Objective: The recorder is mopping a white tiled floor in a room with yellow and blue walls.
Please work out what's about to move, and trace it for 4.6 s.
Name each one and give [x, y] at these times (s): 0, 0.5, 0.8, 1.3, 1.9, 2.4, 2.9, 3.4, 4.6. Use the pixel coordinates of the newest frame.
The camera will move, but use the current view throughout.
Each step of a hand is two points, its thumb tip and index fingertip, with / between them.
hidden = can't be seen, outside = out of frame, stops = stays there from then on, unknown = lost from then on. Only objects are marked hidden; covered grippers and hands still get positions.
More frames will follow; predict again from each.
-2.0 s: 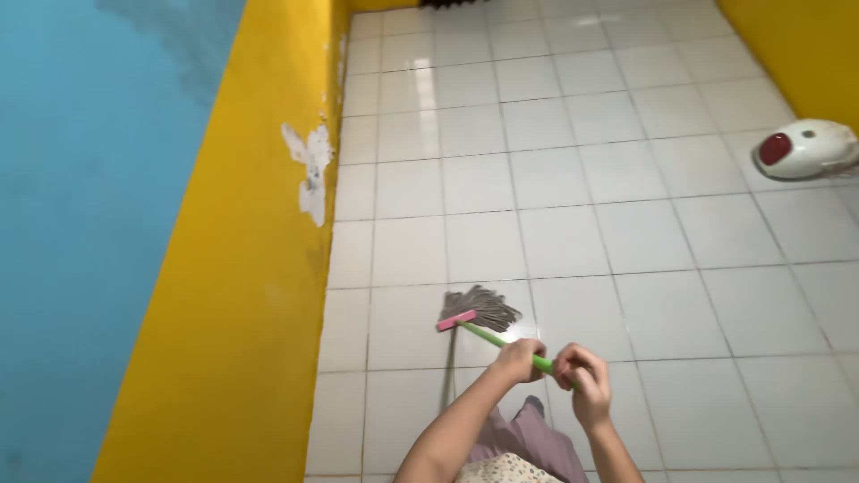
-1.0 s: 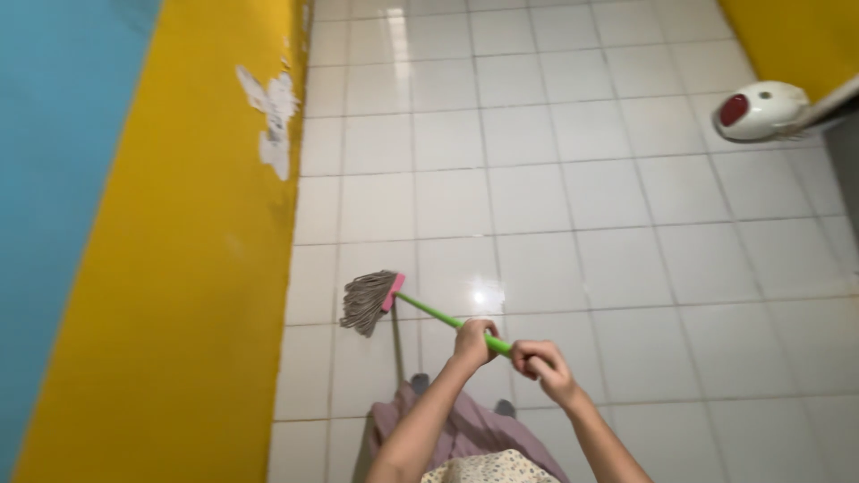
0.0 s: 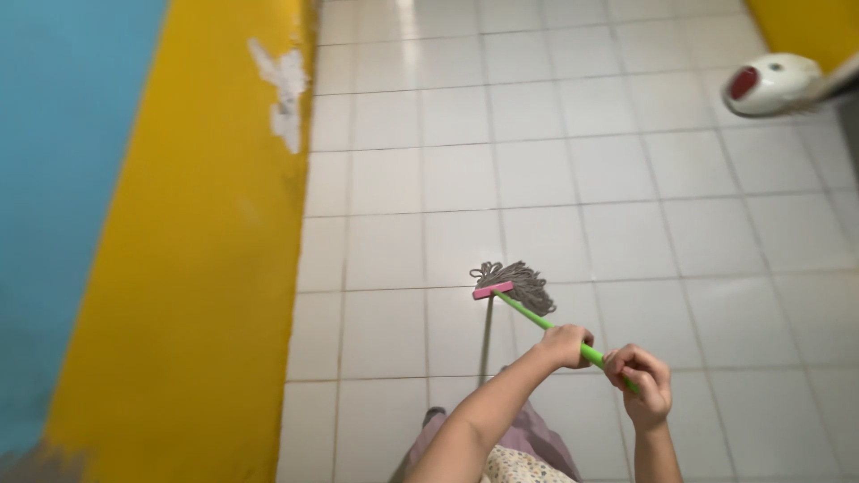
string mop with green handle and pink clamp: [519, 307] [307, 371] [263, 402] [425, 416] outside outside outside outside outside
left hand: [592, 362]/[586, 353] [390, 377]/[385, 372] [353, 401]/[347, 397] [508, 436]/[504, 431] outside outside outside outside outside
right hand: [630, 375]/[621, 375] [384, 401]/[377, 407] [348, 424]/[343, 433] outside outside outside outside outside outside

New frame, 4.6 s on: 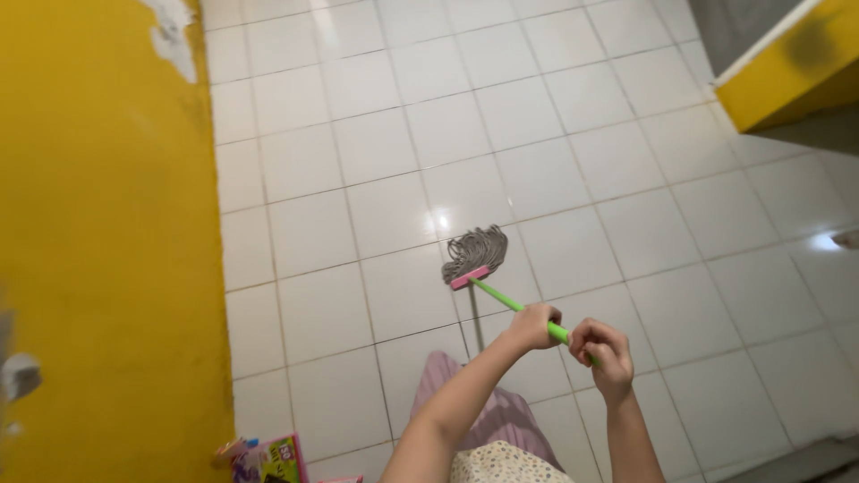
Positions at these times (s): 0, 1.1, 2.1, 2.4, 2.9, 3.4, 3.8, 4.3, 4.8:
string mop with green handle and pink clamp: [499, 297] [390, 365] [750, 332] [637, 364] [515, 458] [656, 428] outside outside outside
left hand: [564, 337]/[553, 331] [454, 362]/[451, 359] [808, 378]/[791, 363] [708, 382]/[687, 373] [561, 445]/[557, 443] [714, 430]/[706, 427] outside outside [761, 479]/[748, 474]
right hand: [593, 349]/[581, 348] [487, 395]/[485, 401] outside [786, 413]/[771, 409] outside outside outside outside outside

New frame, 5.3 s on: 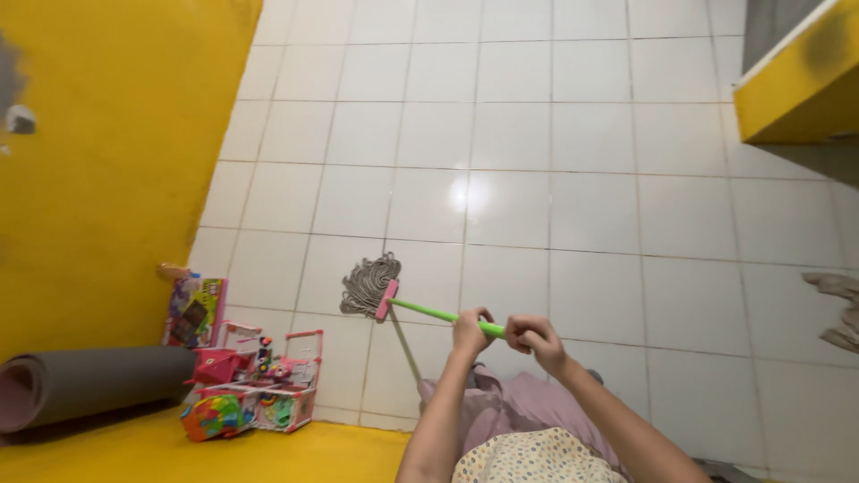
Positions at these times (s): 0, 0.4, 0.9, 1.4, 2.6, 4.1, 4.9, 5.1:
string mop with green handle and pink clamp: [417, 309] [610, 309] outside [816, 304] [679, 230] [767, 113] [682, 53] [703, 64]
left hand: [497, 327]/[489, 323] [698, 354]/[689, 345] outside outside/[857, 365] [735, 261]/[728, 256] [813, 158]/[795, 156] [740, 89]/[734, 84] [769, 86]/[754, 81]
right hand: [525, 340]/[519, 345] [784, 370]/[773, 372] outside outside [837, 260]/[830, 265] outside outside/[849, 42] outside/[855, 55]

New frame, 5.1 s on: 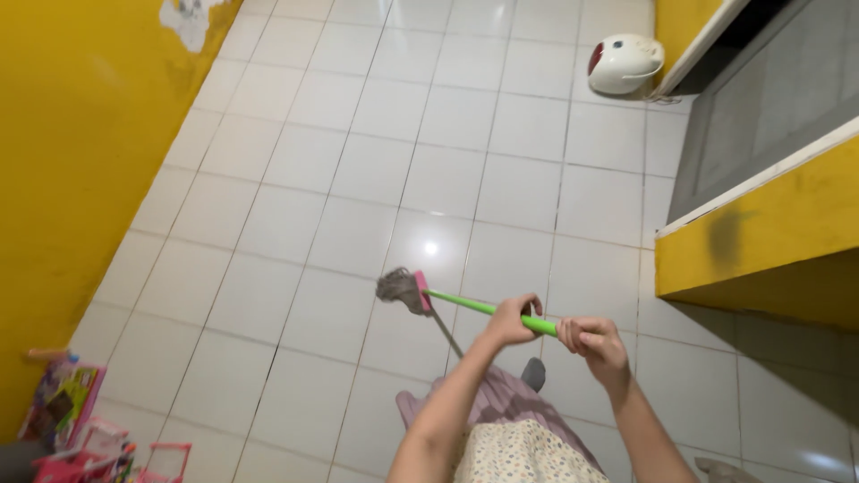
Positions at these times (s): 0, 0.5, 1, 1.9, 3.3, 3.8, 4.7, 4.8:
string mop with green handle and pink clamp: [463, 302] [493, 315] [484, 289] [714, 295] [446, 172] [638, 145] [594, 81] [565, 75]
left hand: [545, 327]/[535, 314] [565, 327]/[555, 333] [559, 300]/[548, 302] [764, 357]/[758, 352] [488, 208]/[485, 205] [694, 190]/[689, 190] [641, 127]/[631, 130] [610, 115]/[600, 118]
right hand: [584, 336]/[587, 350] [636, 359]/[631, 365] [648, 321]/[643, 329] [852, 360]/[850, 370] [516, 189]/[519, 194] [751, 149]/[753, 156] [697, 69]/[692, 77] [656, 64]/[654, 71]

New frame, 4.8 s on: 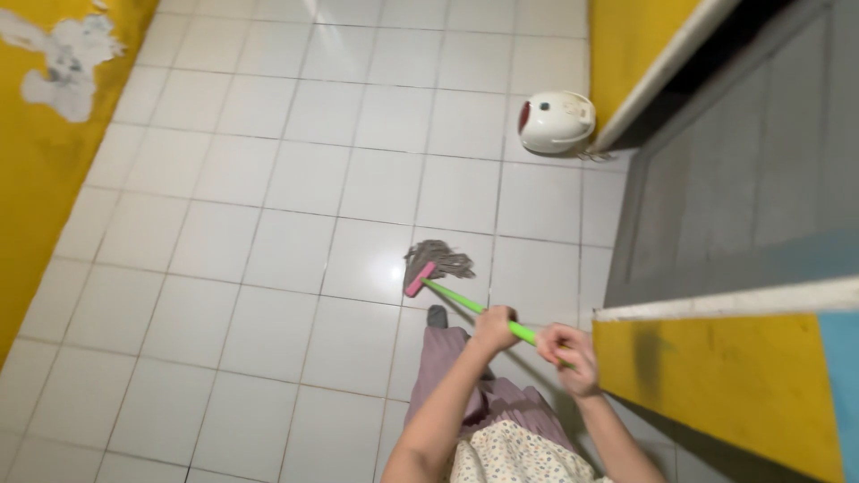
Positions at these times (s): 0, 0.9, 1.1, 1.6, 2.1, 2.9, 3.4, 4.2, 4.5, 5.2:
string mop with green handle and pink clamp: [456, 298] [485, 197] [544, 208] [475, 176] [328, 148] [403, 76] [402, 50] [401, 24] [434, 8] outside
left hand: [525, 330]/[514, 325] [548, 255]/[543, 250] [585, 279]/[586, 273] [522, 242]/[521, 239] [385, 188]/[383, 181] [457, 88]/[454, 103] [455, 62]/[455, 73] [461, 31]/[458, 39] [489, 20]/[487, 26] [460, 7]/[458, 11]
right hand: [560, 354]/[559, 355] [566, 235]/[569, 243] [588, 253]/[586, 260] [519, 215]/[518, 216] [376, 169]/[380, 171] [456, 71]/[459, 77] [458, 18]/[459, 23] outside outside outside

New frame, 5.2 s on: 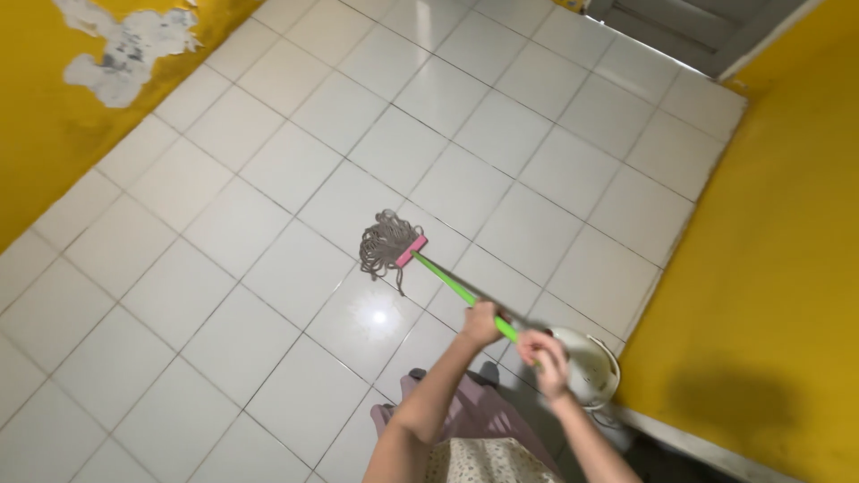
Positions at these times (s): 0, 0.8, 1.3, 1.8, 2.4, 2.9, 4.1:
string mop with green handle and pink clamp: [444, 278] [627, 318] [464, 205] [420, 158] [665, 290] [684, 297] [347, 219]
left hand: [508, 321]/[504, 321] [694, 408]/[682, 392] [514, 264]/[507, 260] [465, 203]/[463, 202] [691, 366]/[691, 358] [707, 381]/[698, 370] [404, 268]/[398, 266]
right hand: [536, 350]/[530, 352] [779, 441]/[772, 445] [538, 273]/[539, 273] [473, 209]/[468, 211] [732, 360]/[730, 363] [767, 380]/[762, 380] [394, 276]/[400, 281]

